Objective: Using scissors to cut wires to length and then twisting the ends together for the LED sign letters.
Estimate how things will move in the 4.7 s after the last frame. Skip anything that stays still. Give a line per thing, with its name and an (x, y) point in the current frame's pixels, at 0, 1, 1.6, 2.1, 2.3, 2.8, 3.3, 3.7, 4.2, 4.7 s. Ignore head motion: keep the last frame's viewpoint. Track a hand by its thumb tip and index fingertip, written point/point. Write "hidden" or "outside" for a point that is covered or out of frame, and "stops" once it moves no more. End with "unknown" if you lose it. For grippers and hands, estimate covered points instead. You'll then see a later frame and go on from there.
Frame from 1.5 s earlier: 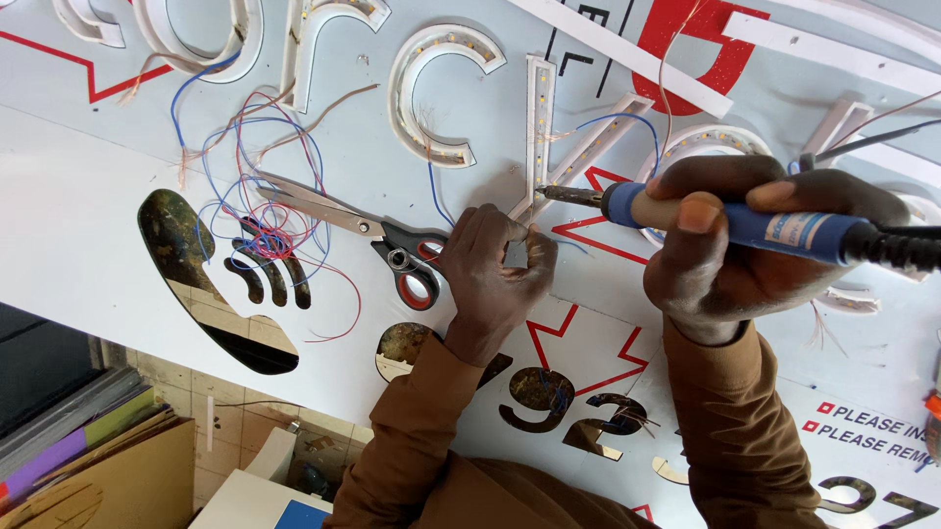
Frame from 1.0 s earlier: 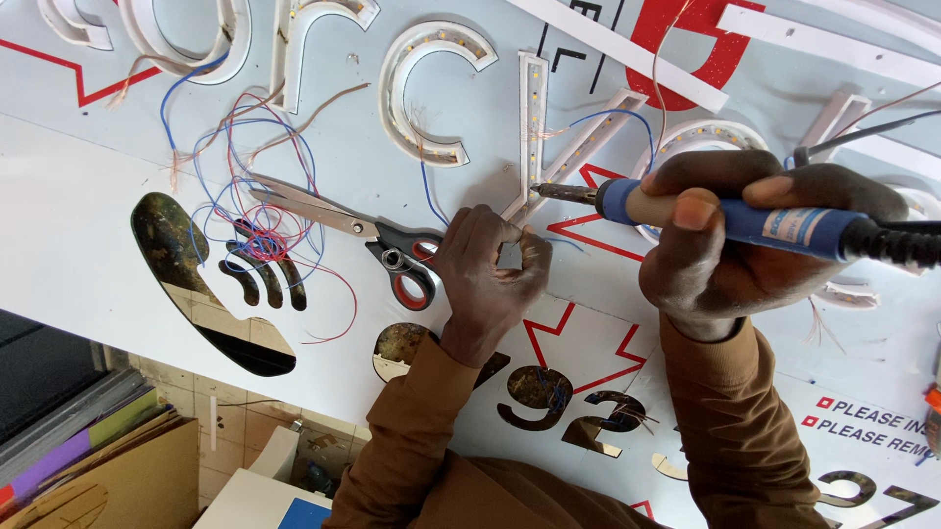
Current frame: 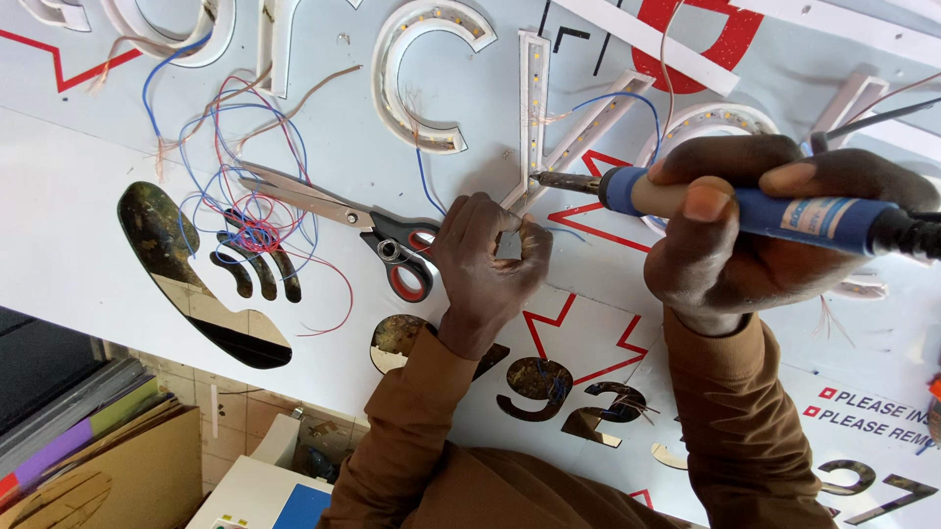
blue-handled soldering iron: (720, 204) (712, 199) (690, 220) (695, 216) (708, 179) (704, 195) stops
left hand: (515, 220)/(505, 240) (512, 220)/(505, 238) (512, 220)/(506, 234) (517, 218)/(513, 229) (517, 221)/(510, 233) (520, 219)/(516, 221) stops
right hand: (720, 170)/(811, 179) (717, 167)/(791, 178) (667, 180)/(753, 194) (676, 220)/(720, 210) (663, 178)/(737, 173) (705, 166)/(770, 172) (708, 165)/(773, 176) (711, 167)/(767, 173) (711, 170)/(770, 178) (716, 168)/(766, 171)

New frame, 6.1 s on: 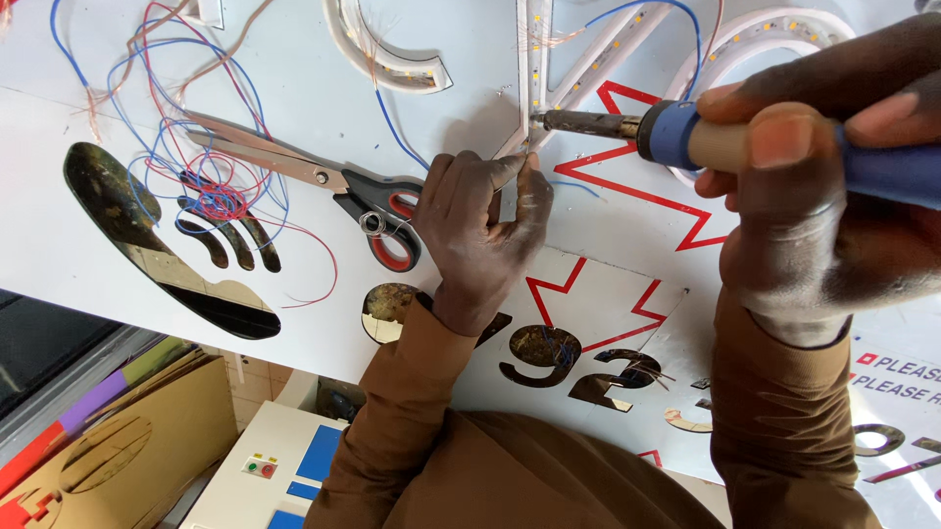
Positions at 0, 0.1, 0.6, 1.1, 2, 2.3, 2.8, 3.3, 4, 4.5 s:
blue-handled soldering iron: (757, 148) (755, 151) (770, 151) (759, 154) (755, 160) (748, 165) (745, 171) stops
left hand: (514, 157)/(516, 171) (513, 158)/(515, 173) (520, 157)/(514, 171) (521, 180)/(511, 191) (517, 173)/(512, 176) (524, 161)/(518, 165) (521, 156)/(518, 163) stops
right hand: (802, 106)/(880, 119) (798, 88)/(850, 122) (834, 109)/(856, 131) (835, 105)/(894, 127) (814, 120)/(873, 140) (804, 127)/(864, 153) (804, 134)/(861, 161) (816, 143)/(864, 152) (811, 135)/(814, 161) (809, 141)/(810, 165)

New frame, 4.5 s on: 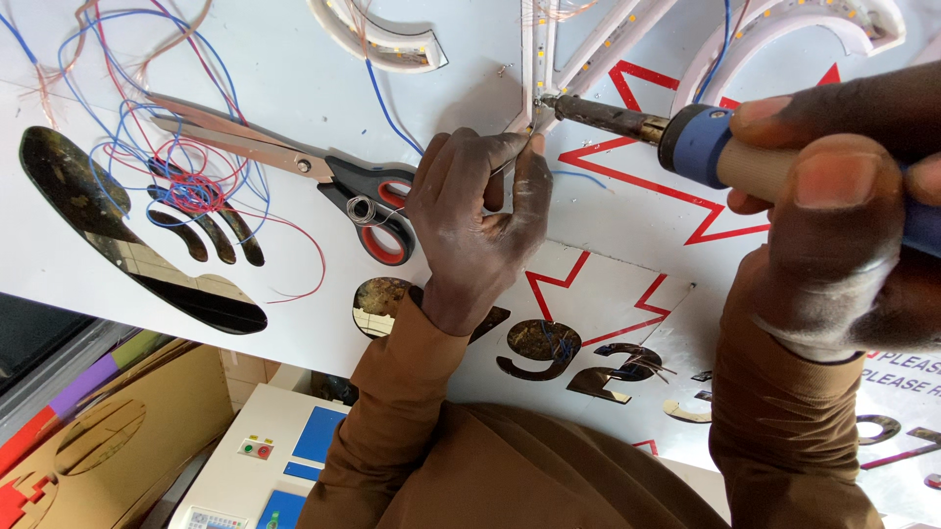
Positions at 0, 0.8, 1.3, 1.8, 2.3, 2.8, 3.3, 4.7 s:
blue-handled soldering iron: (779, 170) (783, 170) (791, 166) (809, 152) (803, 152) (807, 146) (797, 154) (793, 159)
right hand: (866, 137)/(855, 160) (874, 147)/(920, 170) (854, 106)/outside (901, 97)/(871, 141) (902, 107)/outside (894, 101)/outside (893, 112)/(939, 132) (887, 116)/(902, 139)

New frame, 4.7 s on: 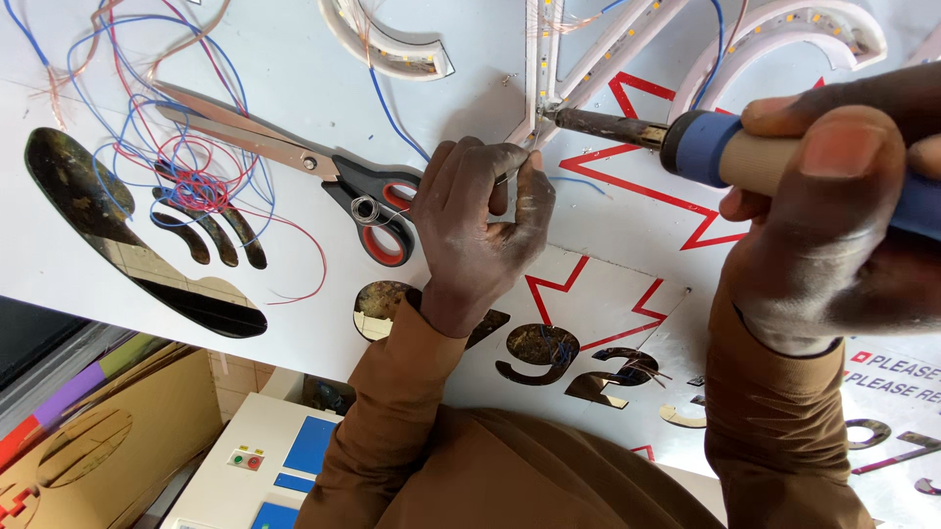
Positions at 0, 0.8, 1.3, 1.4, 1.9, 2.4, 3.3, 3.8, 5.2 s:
blue-handled soldering iron: (782, 165) (783, 162) (790, 167) (791, 167) (789, 160) (796, 167) (799, 158) (798, 155) (848, 118)
left hand: (523, 153)/(526, 160) (525, 147)/(526, 145) (522, 145)/(522, 153) (527, 144)/(521, 152) (519, 163)/(515, 166) (517, 162)/(515, 173) (520, 163)/(515, 176) (515, 160)/(516, 173) (508, 173)/(505, 187)
right hand: (868, 124)/(882, 146) (869, 106)/(780, 148) (895, 131)/(787, 141) (896, 138)/(792, 146) (887, 122)/(783, 128) (876, 119)/(807, 148) (884, 126)/(812, 121) (879, 116)/(807, 126) (934, 127)/(877, 89)

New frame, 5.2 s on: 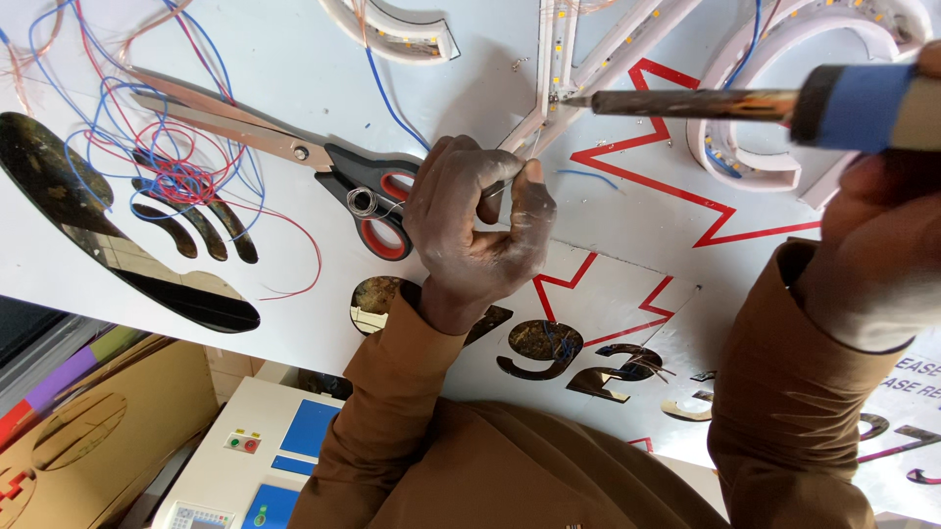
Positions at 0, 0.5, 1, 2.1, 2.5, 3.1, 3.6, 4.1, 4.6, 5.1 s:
blue-handled soldering iron: (882, 107) hidden hidden (930, 474) (873, 363) (739, 314) (760, 300) (749, 329) (744, 338) (744, 338)
small coil of silver solder wire: (362, 201) (350, 207) (331, 218) (283, 209) (287, 203) (239, 214) (221, 267) hidden hidden hidden
short blue wire piece: (591, 173) (591, 173) (591, 173) (591, 173) (591, 173) (591, 173) (591, 173) (591, 173) (592, 210) (594, 257)
left hand: (520, 165)/(518, 181) (522, 169)/(518, 189) (515, 171)/(507, 190) (475, 185)/(467, 198) (480, 205)/(473, 209) (390, 288)/(404, 295) (403, 304)/(428, 279) (415, 182)/(438, 203) (444, 304)/(460, 298) (440, 249)/(457, 254)

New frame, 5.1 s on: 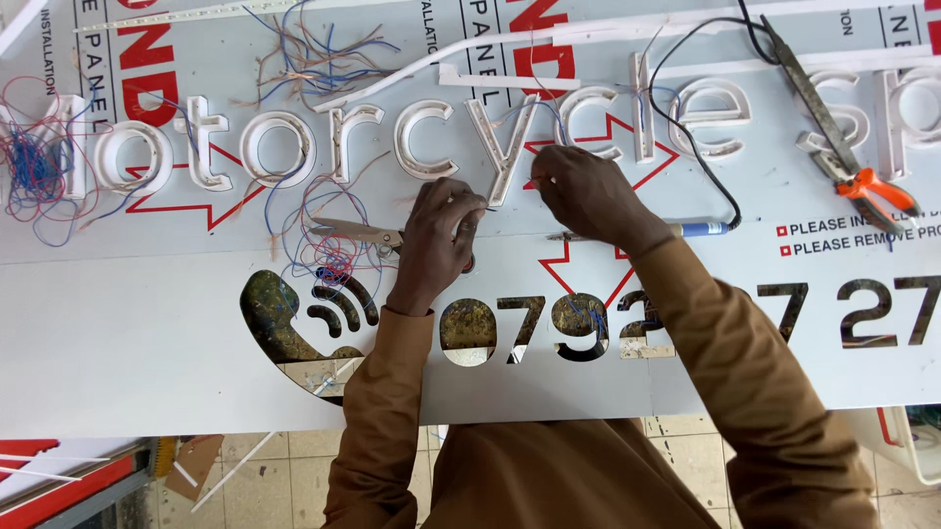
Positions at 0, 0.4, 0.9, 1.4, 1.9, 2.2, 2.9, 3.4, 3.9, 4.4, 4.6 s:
small coil of silver solder wire: hidden hidden hidden hidden hidden hidden (457, 264) (457, 263) (457, 263) (449, 269) (441, 274)
short blue wire piece: (541, 187) (542, 185) (536, 216) (524, 238) (522, 267) (554, 256) (570, 245) (569, 243) (567, 243) (577, 243) (597, 239)
left hand: (475, 206)/(482, 204) (476, 203)/(480, 197) (472, 195)/(477, 188) (479, 251)/(478, 237) (479, 271)/(485, 266) (510, 256)/(520, 250) (540, 235)/(544, 233) (543, 235)/(547, 234) (543, 236)/(546, 235) (531, 234)/(534, 236) (527, 230)/(521, 227)
right hand: (540, 178)/(535, 174) (560, 206)/(550, 190) (551, 226)/(541, 209) (534, 264)/(531, 244) (541, 269)/(539, 264) (569, 267)/(570, 267) (574, 256)/(581, 258) (570, 255)/(572, 255) (569, 254)/(570, 255) (585, 254)/(587, 255) (604, 247)/(608, 253)

